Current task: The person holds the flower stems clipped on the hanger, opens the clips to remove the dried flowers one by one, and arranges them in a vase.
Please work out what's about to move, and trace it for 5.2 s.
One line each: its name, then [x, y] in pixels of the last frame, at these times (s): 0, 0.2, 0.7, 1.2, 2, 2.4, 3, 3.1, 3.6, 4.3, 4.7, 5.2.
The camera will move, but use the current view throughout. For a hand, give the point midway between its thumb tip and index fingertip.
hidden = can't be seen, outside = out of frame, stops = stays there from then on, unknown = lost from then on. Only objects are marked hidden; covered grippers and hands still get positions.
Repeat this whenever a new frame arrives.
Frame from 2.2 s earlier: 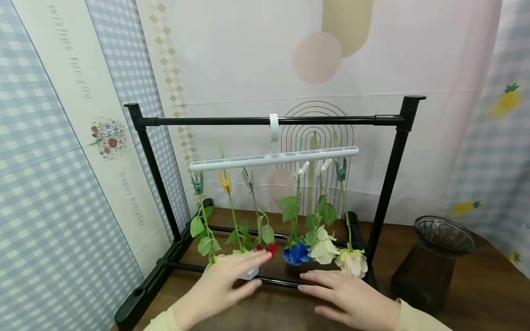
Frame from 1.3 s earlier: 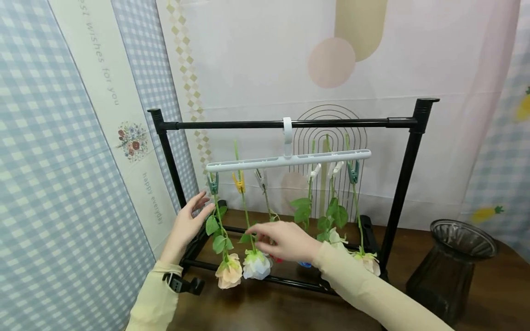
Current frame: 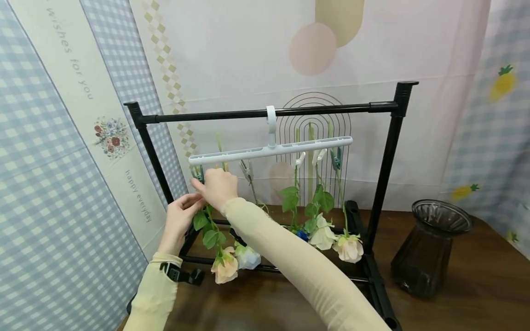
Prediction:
peach rose: [216, 236] [216, 237] [212, 236] [211, 240] [204, 237] [196, 238] [204, 224] [205, 229] [196, 257] [215, 248] [215, 245] [250, 211]
teal clip: [198, 174] [198, 174] [194, 175] [199, 173] [180, 179] stops
left hand: [207, 196] [206, 197] [205, 198] [206, 201] [199, 196] [195, 199] [223, 212] [229, 216] [255, 236] [275, 252] [284, 251] [295, 271]
right hand: [203, 185] [202, 185] [200, 187] [204, 184] [206, 181] [212, 180] [234, 211] [240, 214] [262, 234] [283, 251] [290, 249] [316, 234]

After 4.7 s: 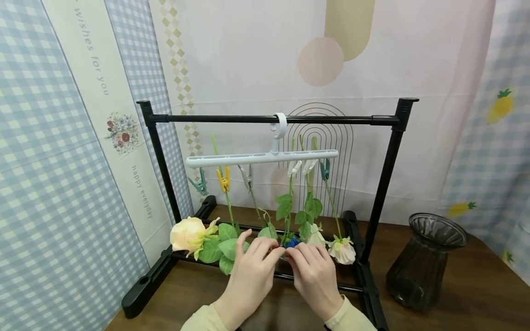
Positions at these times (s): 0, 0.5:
peach rose: [217, 243] [252, 211]
left hand: [283, 253] [295, 271]
right hand: [289, 252] [316, 238]

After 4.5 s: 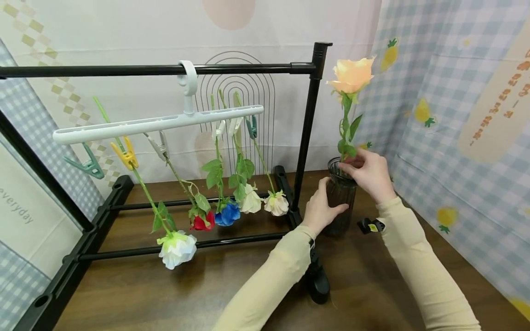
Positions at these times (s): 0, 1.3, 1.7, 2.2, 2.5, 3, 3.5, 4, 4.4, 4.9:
peach rose: [347, 115] [335, 122] [331, 139] [342, 152] [344, 157] stops
left hand: [341, 190] [340, 190] [340, 190] [340, 191] [337, 194] [303, 197] [267, 181] [188, 166] [146, 178] [148, 184]
right hand: [343, 161] [342, 168] [345, 167] [346, 163] [334, 167] [306, 166] [277, 169] [236, 175] [187, 172] [145, 163]

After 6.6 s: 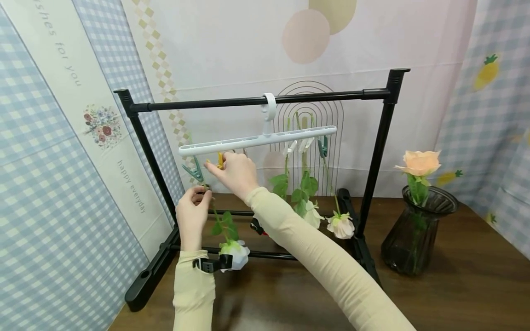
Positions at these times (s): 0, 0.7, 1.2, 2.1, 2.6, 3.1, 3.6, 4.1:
pale blue-white rose: [224, 229] [196, 219] [213, 221] [262, 219] [244, 238] [235, 241] [240, 234] [260, 195]
yellow clip: [221, 161] [210, 159] stops
left hand: [210, 189] [181, 186] [219, 191] [272, 222] [290, 226] [294, 231] [304, 231] [349, 272]
right hand: [217, 168] [216, 185] [263, 186] [274, 212] [298, 224] [301, 227] [309, 228] [324, 213]

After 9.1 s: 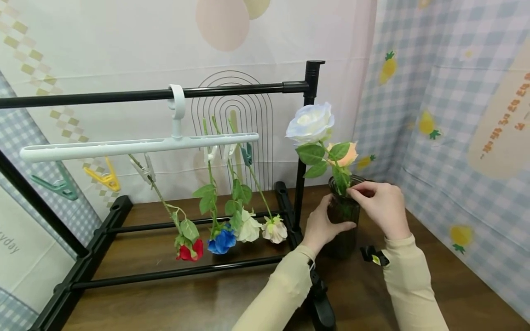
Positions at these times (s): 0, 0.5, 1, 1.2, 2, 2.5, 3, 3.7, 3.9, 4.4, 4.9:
pale blue-white rose: [320, 149] [331, 175] stops
red rose: [187, 233] [187, 233] [187, 233] [187, 233] [187, 233] [187, 233] [187, 233] [186, 232] [182, 233] [179, 235] [178, 239]
left hand: [346, 207] [346, 207] [345, 208] [339, 207] [286, 225] [183, 190] [156, 191] [163, 188] [165, 189] [164, 190] [164, 194]
right hand: [351, 189] [353, 189] [362, 189] [362, 191] [318, 216] [288, 217] [202, 187] [146, 167] stops

